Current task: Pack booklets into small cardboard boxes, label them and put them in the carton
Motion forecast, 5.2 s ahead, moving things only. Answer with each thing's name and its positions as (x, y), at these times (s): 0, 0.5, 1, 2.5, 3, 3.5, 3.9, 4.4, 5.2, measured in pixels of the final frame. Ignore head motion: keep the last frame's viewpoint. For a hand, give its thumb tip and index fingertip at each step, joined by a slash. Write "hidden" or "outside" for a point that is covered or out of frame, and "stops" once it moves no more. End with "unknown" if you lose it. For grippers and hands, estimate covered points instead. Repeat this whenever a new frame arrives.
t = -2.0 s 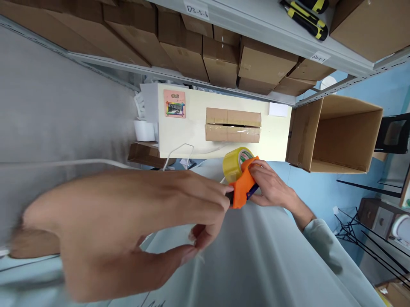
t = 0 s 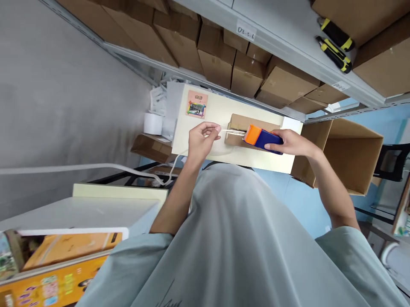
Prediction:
orange and blue tape dispenser: (263, 139) (252, 128) (253, 131) (254, 138) (276, 146) (317, 162) (306, 162) (295, 158) (290, 17)
small cardboard box: (251, 130) (251, 130) (251, 130) hidden hidden hidden (260, 141) (263, 143) (271, 142)
left hand: (221, 128)/(219, 128) (223, 127)/(221, 128) (229, 127)/(229, 128) unknown
right hand: (263, 148)/(270, 146) (249, 134)/(259, 136) (250, 136)/(259, 138) (250, 144)/(261, 146) (273, 153)/(282, 155) (318, 168)/(318, 172) (308, 167)/(309, 169) (292, 160)/(293, 160) (298, 35)/(298, 27)

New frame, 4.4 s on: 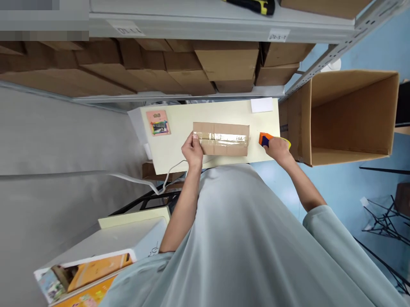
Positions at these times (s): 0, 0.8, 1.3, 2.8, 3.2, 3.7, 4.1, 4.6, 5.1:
orange and blue tape dispenser: (270, 142) outside outside outside stops
small cardboard box: (221, 139) (206, 141) (206, 141) (221, 137) (222, 131) (207, 131) (210, 139) (206, 141) (209, 134)
left hand: (194, 132)/(196, 130) (160, 25)/outside (170, 100)/(158, 81) (174, 138)/(183, 125) (162, 151)/(169, 127) (179, 151)/(182, 147) (183, 148)/(185, 142) (176, 132)/(180, 132) (176, 145)/(182, 146)
right hand: (264, 146)/(268, 144) outside (161, 0)/outside (246, 144)/(251, 146) (259, 144)/(267, 138) (228, 149)/(231, 148) (229, 143)/(233, 141) (228, 128)/(233, 133) (239, 143)/(243, 144)

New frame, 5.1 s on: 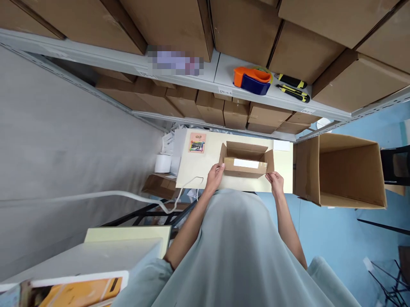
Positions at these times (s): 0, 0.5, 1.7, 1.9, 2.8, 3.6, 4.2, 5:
pink booklet: (197, 142) (197, 142) (195, 144) (196, 144) (194, 138) (232, 156) (262, 169) (264, 166)
translucent white foam sleeve: hidden hidden (170, 147) (171, 141) (193, 137) (231, 153) (263, 169) (265, 163)
left hand: (223, 164)/(223, 166) (218, 162)/(220, 162) (176, 147)/(176, 147) (183, 146)/(177, 141) (198, 151)/(200, 149) (232, 164)/(223, 139) (259, 170)/(265, 169) (253, 165)/(249, 161)
right hand: (269, 172)/(270, 173) (281, 166)/(280, 167) (204, 147)/(207, 145) (205, 147)/(206, 147) (199, 141)/(202, 143) (242, 164)/(240, 162) (266, 173)/(261, 168) (262, 167)/(258, 172)

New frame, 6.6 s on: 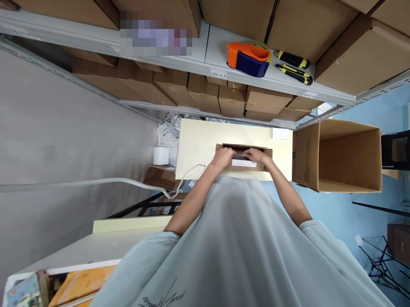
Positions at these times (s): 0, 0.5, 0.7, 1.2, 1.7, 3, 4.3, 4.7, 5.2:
orange and blue tape dispenser: (249, 59) (249, 59) (249, 59) (249, 59) (249, 59) (249, 59) (252, 134) (250, 148) (258, 156)
left hand: (231, 156)/(235, 159) (230, 164)/(231, 152) (231, 168)/(226, 152) (237, 174)/(238, 163) (229, 161)/(226, 148) (232, 142)/(236, 137) (238, 158)/(240, 155) (226, 164)/(221, 146) (225, 174)/(229, 174)
right hand: (245, 156)/(241, 158) (265, 160)/(263, 151) (264, 158)/(266, 150) (263, 143)/(260, 142) (260, 153)/(258, 152) (254, 128)/(253, 121) (243, 153)/(243, 143) (239, 166)/(241, 154) (253, 171)/(252, 171)

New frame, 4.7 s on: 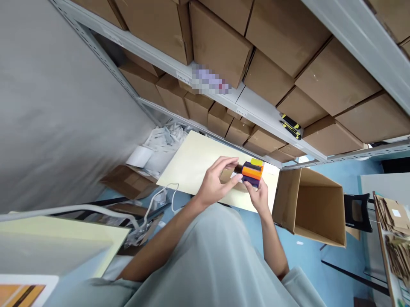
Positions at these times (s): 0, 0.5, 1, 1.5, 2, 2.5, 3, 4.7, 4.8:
orange and blue tape dispenser: (252, 171) (256, 180) (246, 200) (258, 172) (247, 174) (242, 176) (241, 177) hidden (263, 194)
left hand: (241, 174)/(241, 160) (242, 179)/(245, 181) (227, 186)/(227, 189) (230, 165)/(228, 168) (224, 165)/(221, 169) (221, 170)/(219, 171) (218, 170)/(218, 171) (225, 170)/(223, 170) (225, 171)/(223, 170)
right hand: (244, 181)/(246, 173) (253, 189)/(252, 189) (245, 211)/(251, 210) (258, 173)/(263, 173) (245, 175)/(251, 179) (240, 178)/(246, 181) (239, 180)/(246, 182) unknown

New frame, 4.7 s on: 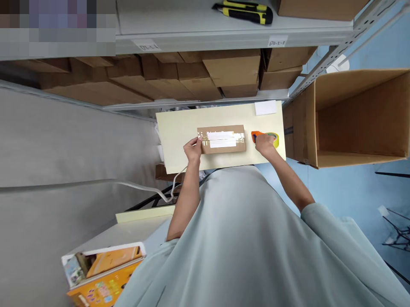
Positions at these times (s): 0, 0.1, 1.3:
orange and blue tape dispenser: hidden (263, 141) outside
small cardboard box: (222, 139) (222, 139) (200, 148)
left hand: (200, 137)/(200, 137) (200, 138)/(199, 137) (176, 77)/(170, 53)

